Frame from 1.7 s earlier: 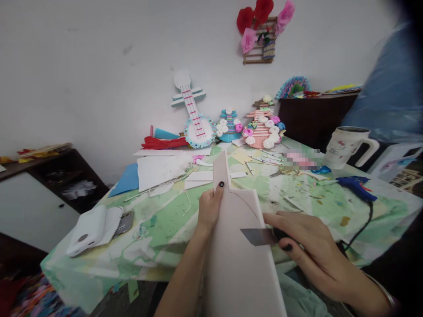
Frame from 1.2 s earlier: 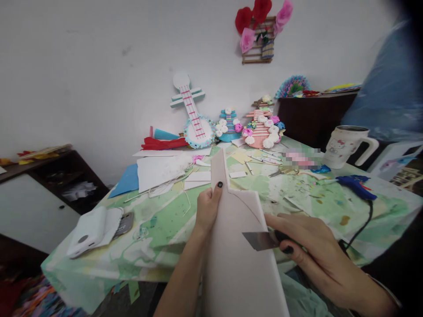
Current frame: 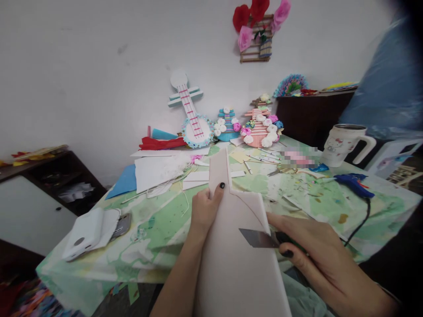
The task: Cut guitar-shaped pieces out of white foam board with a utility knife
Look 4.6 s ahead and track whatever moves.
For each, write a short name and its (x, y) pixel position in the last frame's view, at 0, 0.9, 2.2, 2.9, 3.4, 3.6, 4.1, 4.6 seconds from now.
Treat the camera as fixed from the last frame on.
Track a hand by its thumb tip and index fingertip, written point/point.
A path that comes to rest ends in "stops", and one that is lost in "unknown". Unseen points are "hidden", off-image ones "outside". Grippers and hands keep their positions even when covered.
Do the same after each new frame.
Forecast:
green and black utility knife: (279, 239) (280, 234) (279, 228) (279, 228) (275, 224) (277, 225) (282, 228) (283, 228)
left hand: (221, 184)/(210, 202) (222, 184)/(214, 202) (225, 184)/(216, 201) (225, 186)/(216, 203) (227, 185)/(215, 202) (228, 186)/(217, 202) stops
right hand: (285, 246)/(261, 215) (286, 242)/(260, 214) (284, 235)/(259, 210) (283, 233)/(258, 210) (278, 232)/(254, 205) (278, 232)/(253, 211) (280, 231)/(253, 217) (279, 231)/(251, 216)

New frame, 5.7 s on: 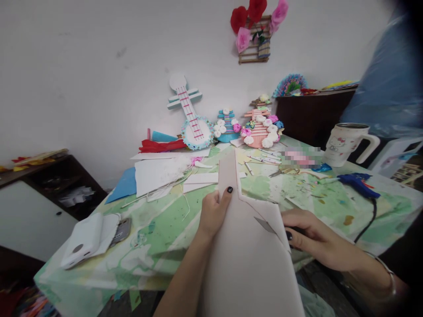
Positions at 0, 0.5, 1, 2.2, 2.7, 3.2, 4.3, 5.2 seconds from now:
green and black utility knife: (288, 232) (286, 228) (290, 232) (279, 221) (279, 230) (278, 226) (289, 230) (284, 225)
left hand: (230, 188)/(224, 205) (230, 188)/(218, 204) (232, 188)/(223, 205) (253, 183)/(245, 207) (258, 187)/(244, 208) (256, 187)/(247, 211) (230, 183)/(237, 195) (233, 183)/(227, 199)
right hand: (279, 234)/(255, 227) (279, 232)/(256, 215) (282, 236)/(257, 231) (270, 226)/(263, 220) (275, 231)/(274, 236) (275, 228)/(276, 234) (283, 230)/(284, 242) (279, 228)/(279, 239)

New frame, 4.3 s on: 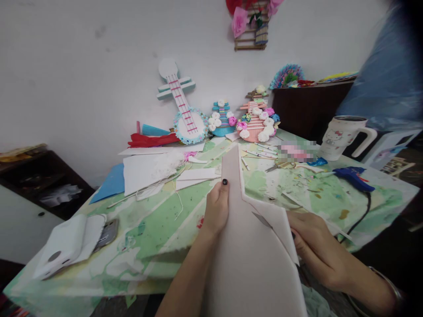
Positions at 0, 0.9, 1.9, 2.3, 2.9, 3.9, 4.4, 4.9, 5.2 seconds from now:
green and black utility knife: (291, 232) (285, 227) (256, 214) (254, 209) (251, 206) (255, 209) (255, 208) (254, 206) (252, 205)
left hand: (226, 180)/(233, 192) (228, 180)/(222, 197) (229, 182)/(226, 197) (229, 182)/(230, 195) (229, 183)/(226, 199) stops
right hand: (285, 233)/(285, 245) (281, 231)/(280, 243) (277, 228)/(265, 233) (272, 224)/(253, 224) (269, 223)/(243, 209) (270, 223)/(248, 201) (266, 228)/(244, 202) (267, 227)/(247, 203) (267, 226)/(247, 203)

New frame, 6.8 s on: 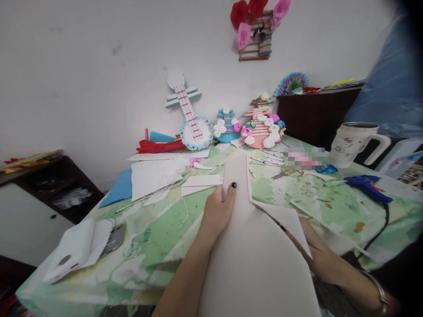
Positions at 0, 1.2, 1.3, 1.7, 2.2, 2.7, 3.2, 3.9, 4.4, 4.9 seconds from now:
white foam board: (252, 250) (217, 157) (220, 158) (223, 158) (224, 157) (225, 158) (207, 171) (205, 179) (233, 201) (269, 229)
green and black utility knife: (278, 225) (271, 204) (275, 209) (274, 208) (274, 208) (276, 209) (281, 197) (291, 219) (296, 208) (306, 200)
left hand: (233, 184)/(226, 200) (210, 159)/(194, 160) (212, 160)/(196, 162) (214, 161)/(198, 163) (216, 162)/(199, 165) (215, 162)/(198, 164) (202, 158)/(189, 146) (188, 177)/(178, 165) (207, 185)/(203, 176) (225, 198)/(209, 184)
right hand: (284, 229)/(262, 222) (247, 169)/(247, 177) (245, 171)/(246, 179) (246, 172)/(245, 178) (246, 178)/(242, 178) (246, 172)/(244, 179) (259, 178)/(259, 177) (271, 203)/(271, 202) (284, 186)/(270, 181) (286, 199)/(282, 194)

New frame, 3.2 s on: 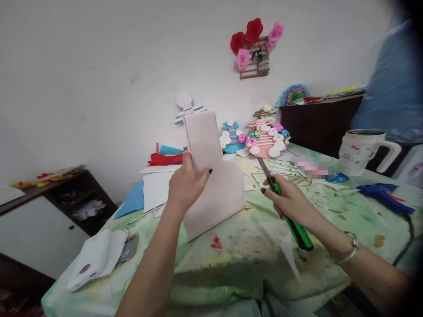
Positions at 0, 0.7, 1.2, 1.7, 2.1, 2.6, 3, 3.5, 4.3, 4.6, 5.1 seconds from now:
white foam board: (213, 183) (212, 191) (239, 211) (274, 239) (256, 258) (257, 291) (256, 294) (252, 292) (253, 285) (253, 282) (257, 280)
green and black utility knife: (286, 208) (299, 231) (300, 219) (307, 210) (289, 231) (290, 259) (283, 257) (289, 258) (291, 253) (291, 249) (300, 229)
left hand: (208, 171)/(196, 161) (196, 188)/(186, 178) (214, 196)/(209, 187) (231, 208)/(216, 195) (250, 193)/(255, 210) (245, 204)/(242, 229) (246, 207)/(241, 233) (242, 210)/(238, 235) (246, 211)/(242, 236) (246, 211)/(242, 235) (249, 207)/(245, 232)
right hand: (263, 189)/(264, 187) (277, 213)/(277, 213) (286, 197)/(273, 191) (287, 209)/(284, 204) (292, 241)/(270, 222) (285, 269)/(289, 269) (275, 264)/(289, 271) (282, 261)/(293, 268) (283, 255)/(295, 263) (285, 255)/(298, 264) (303, 231)/(311, 249)

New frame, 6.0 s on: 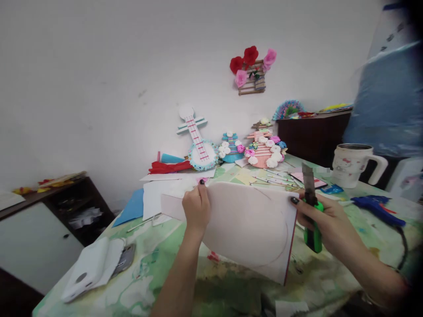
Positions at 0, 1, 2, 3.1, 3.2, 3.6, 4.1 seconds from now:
white foam board: (241, 225) (234, 218) (235, 225) (231, 228) (234, 221) (240, 222) (241, 223)
green and black utility knife: (312, 211) (274, 179) (293, 214) (288, 224) (289, 222) (287, 222) (287, 216)
left hand: (201, 184)/(207, 198) (233, 192)/(230, 185) (230, 208)/(226, 221) (245, 224)/(240, 219) (245, 215)/(245, 216) (248, 214)/(252, 202) (247, 214)/(256, 217)
right hand: (294, 199)/(296, 203) (264, 177)/(269, 172) (258, 203)/(261, 200) (254, 220)/(259, 216) (255, 219)/(260, 215) (254, 220)/(261, 219) (252, 215)/(259, 215)

